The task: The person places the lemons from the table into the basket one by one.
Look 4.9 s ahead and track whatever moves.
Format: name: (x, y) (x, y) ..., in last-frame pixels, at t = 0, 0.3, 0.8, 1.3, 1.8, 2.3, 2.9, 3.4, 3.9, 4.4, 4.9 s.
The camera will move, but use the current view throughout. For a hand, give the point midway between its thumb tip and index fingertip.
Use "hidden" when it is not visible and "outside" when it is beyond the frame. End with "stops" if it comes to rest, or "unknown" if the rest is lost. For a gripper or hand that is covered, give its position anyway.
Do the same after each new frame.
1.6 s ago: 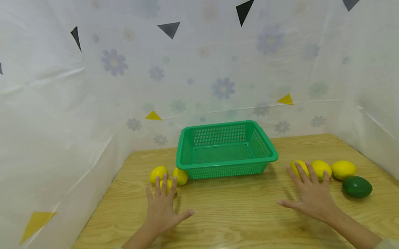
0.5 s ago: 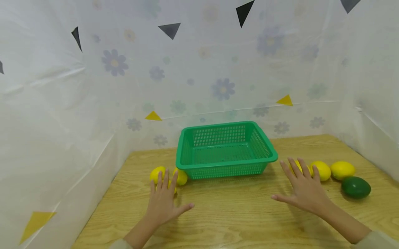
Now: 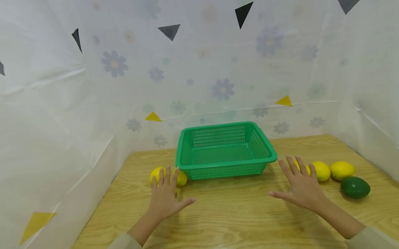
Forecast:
right hand: (276, 175) (275, 173) (272, 169) (268, 165) (265, 161) (262, 160) (258, 157) (256, 155) stops

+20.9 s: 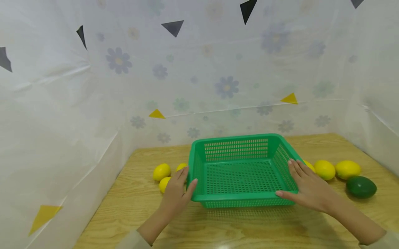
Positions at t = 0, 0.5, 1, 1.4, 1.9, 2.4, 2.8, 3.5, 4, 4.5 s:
yellow lemon: (168, 185) (168, 185) (168, 185) (168, 185) (170, 185) (170, 184) (169, 177) (172, 167) (175, 161) (182, 157)
left hand: (194, 174) (181, 178) (177, 183) (174, 187) (173, 186) (173, 185) (173, 179) (175, 168) (179, 162) (186, 158)

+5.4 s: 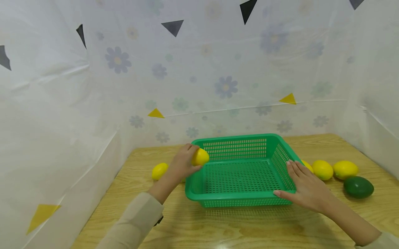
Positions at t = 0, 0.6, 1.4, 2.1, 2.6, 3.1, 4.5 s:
yellow lemon: (199, 157) (208, 165) (214, 179) (214, 187) (214, 191) stops
left hand: (203, 157) (212, 166) (218, 179) (217, 189) (216, 191) (218, 188) (186, 159)

